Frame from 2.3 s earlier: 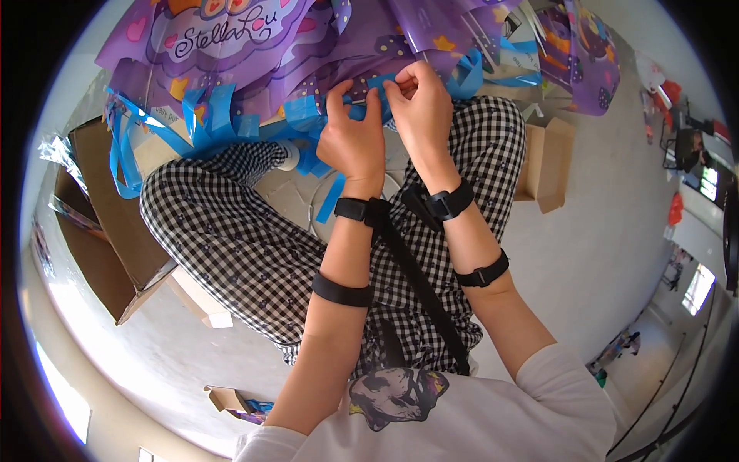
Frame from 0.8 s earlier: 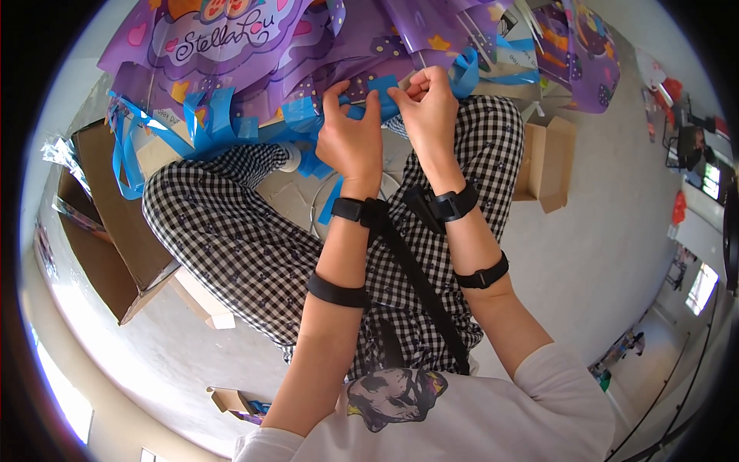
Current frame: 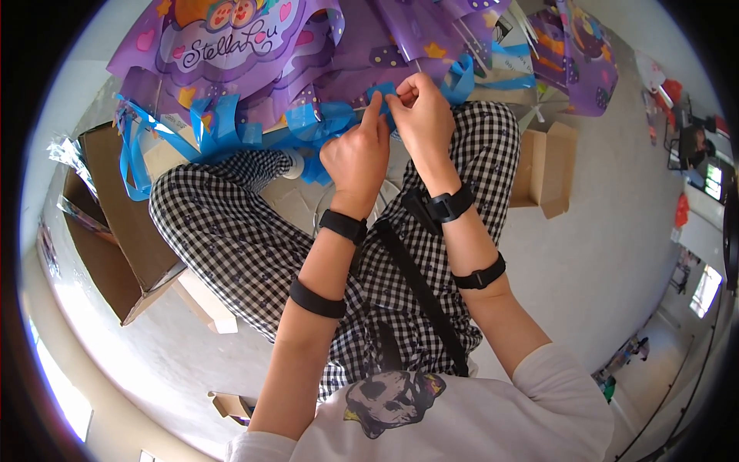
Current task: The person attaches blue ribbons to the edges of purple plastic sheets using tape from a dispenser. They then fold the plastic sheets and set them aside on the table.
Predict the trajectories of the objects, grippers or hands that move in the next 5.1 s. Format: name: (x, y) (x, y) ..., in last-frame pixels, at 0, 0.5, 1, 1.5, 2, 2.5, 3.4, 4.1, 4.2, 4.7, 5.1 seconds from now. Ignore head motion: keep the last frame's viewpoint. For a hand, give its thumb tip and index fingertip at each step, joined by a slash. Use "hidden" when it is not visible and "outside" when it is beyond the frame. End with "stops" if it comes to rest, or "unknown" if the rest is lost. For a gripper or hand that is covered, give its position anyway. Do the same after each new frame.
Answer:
purple printed plastic sheet: (263, 42) (263, 42) (263, 42) (263, 42) (263, 42) (263, 42) (263, 42) (263, 42) (263, 42) (275, 71) (279, 73)
piece of clear tape: hidden hidden hidden outside outside outside (399, 83) (377, 71) (378, 74) (367, 78) (362, 74)
right hand: (392, 96)/(405, 94) outside outside outside outside outside (406, 86)/(407, 77) (394, 76)/(395, 74) (401, 79)/(392, 74) (403, 75)/(368, 68) (395, 70)/(359, 63)

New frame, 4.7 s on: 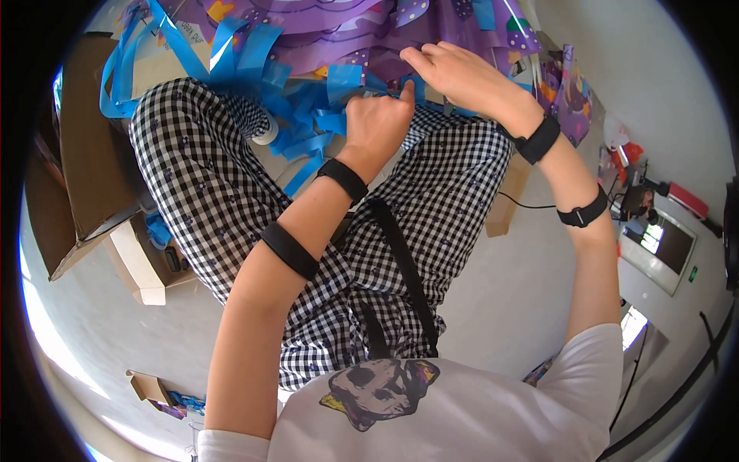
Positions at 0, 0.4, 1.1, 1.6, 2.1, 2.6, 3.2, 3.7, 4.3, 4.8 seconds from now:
blue ribbon strip: hidden hidden hidden hidden hidden hidden (376, 117) (417, 114) (413, 130) (407, 134)
left hand: (393, 106)/(409, 84) (394, 107)/(409, 83) (394, 105)/(410, 82) (380, 100)/(390, 64) (385, 99)/(394, 59) (390, 110)/(407, 78) (380, 104)/(389, 87) (411, 124)/(406, 95) (403, 117)/(401, 115) (406, 130)/(406, 103)
right hand: (437, 75)/(411, 57) (429, 68)/(403, 49) (416, 56)/(407, 40) (416, 66)/(409, 41) (420, 71)/(427, 34) (407, 63)/(435, 41) (418, 91)/(439, 90) (429, 116)/(432, 120) (434, 132)/(432, 131) (434, 132)/(431, 132)

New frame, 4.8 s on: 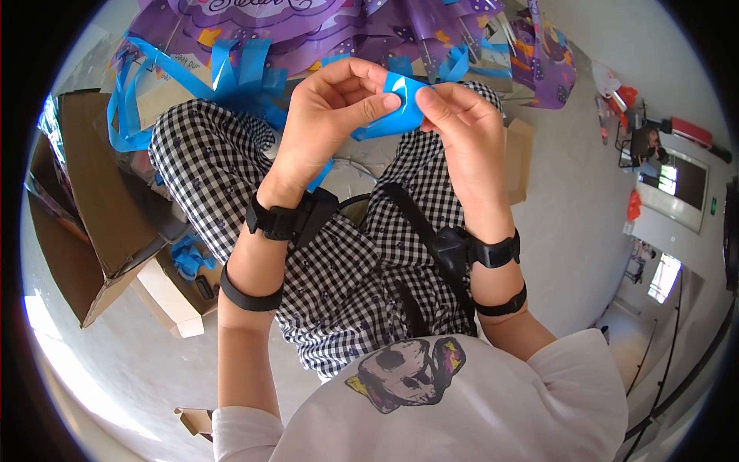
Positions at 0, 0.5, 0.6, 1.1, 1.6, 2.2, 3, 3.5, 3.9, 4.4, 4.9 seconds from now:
blue ribbon strip: (398, 106) (386, 113) (387, 114) (389, 120) (384, 105) (394, 118) (405, 113) (388, 103) (376, 95) (361, 87) (365, 88)
purple printed plastic sheet: (298, 20) (298, 20) (298, 20) (298, 20) (298, 20) (298, 20) outside outside (294, 4) (292, 8) (291, 11)
left hand: (395, 101)/(390, 79) (390, 97)/(388, 84) (390, 97)/(388, 84) (394, 104)/(392, 92) (409, 115)/(403, 55) (386, 124)/(392, 107) (399, 122)/(397, 113) (349, 95)/(348, 80) (355, 94)/(353, 78) (365, 83)/(362, 88) (367, 88)/(343, 69)
right hand: (419, 95)/(417, 98) (421, 101)/(410, 97) (422, 102)/(410, 98) (423, 111)/(410, 110) (414, 107)/(413, 107) (436, 101)/(427, 106) (374, 61)/(367, 58) (391, 54)/(379, 52) (379, 62)/(362, 49) (367, 57)/(355, 41) (377, 58)/(362, 45)

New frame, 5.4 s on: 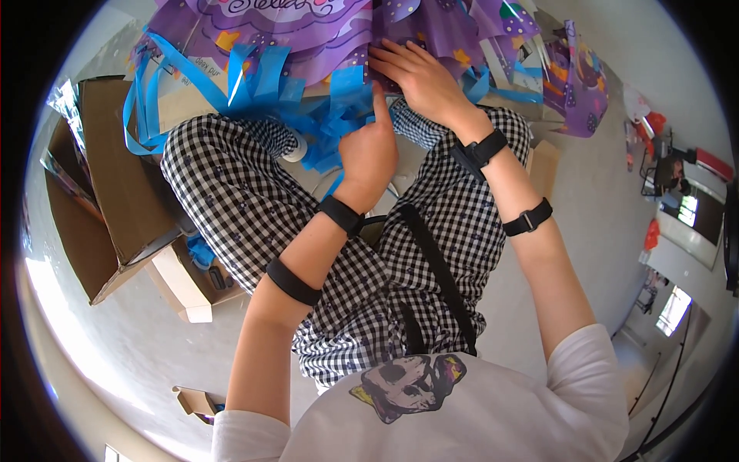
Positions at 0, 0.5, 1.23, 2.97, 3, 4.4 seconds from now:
blue ribbon strip: (369, 102) (388, 102) (386, 100) (390, 101) (390, 100) (389, 108)
purple printed plastic sheet: (314, 23) (314, 20) (317, 24) (321, 8) stops
left hand: (385, 132)/(371, 87) (390, 102)/(368, 82) (384, 97)/(364, 84) (385, 107)/(381, 82) stops
right hand: (396, 74)/(371, 58) (385, 61)/(362, 46) (384, 77)/(366, 41) (390, 61)/(366, 38) (391, 58)/(367, 38) (403, 85)/(402, 64)

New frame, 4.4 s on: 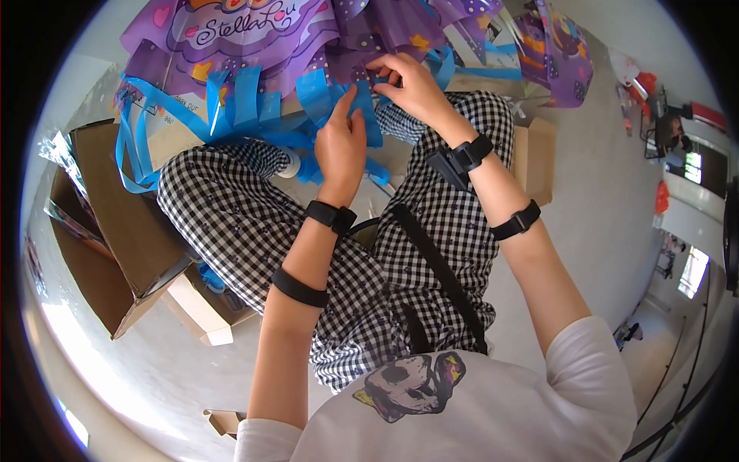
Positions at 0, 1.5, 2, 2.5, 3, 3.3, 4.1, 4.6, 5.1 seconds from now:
blue ribbon strip: (366, 112) (363, 114) (360, 104) (363, 106) (357, 99) stops
left hand: (358, 113)/(351, 89) (350, 117)/(330, 95) (352, 118)/(351, 93) (361, 126)/(361, 98) (346, 135)/(356, 96) (349, 135)/(357, 96) (345, 130)/(354, 98) stops
right hand: (375, 87)/(371, 66) (361, 90)/(374, 64) (361, 90)/(374, 65) (362, 89)/(373, 66) (362, 88)/(384, 70) (366, 92)/(396, 80) (371, 106)/(370, 94) (374, 108)/(365, 93) (378, 108)/(367, 91)

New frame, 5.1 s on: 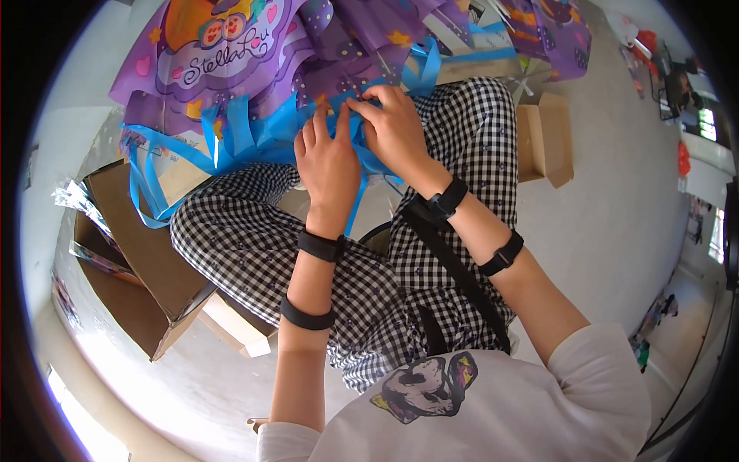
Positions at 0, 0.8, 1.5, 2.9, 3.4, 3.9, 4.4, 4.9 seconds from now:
piece of clear tape: hidden hidden outside (307, 108) (317, 85) (312, 88) (308, 95) (304, 93)
left hand: (338, 140)/(342, 106) (348, 157)/(346, 123) (345, 158)/(345, 121) (349, 135)/(341, 113) (351, 131)/(342, 109) (354, 129)/(342, 110) (353, 128)/(340, 110) (351, 132)/(344, 105)
right hand: (370, 115)/(355, 100) outside outside (373, 106)/(342, 102) (354, 79)/(324, 82) (344, 81)/(321, 83) (334, 89)/(318, 88) (327, 90)/(315, 85)

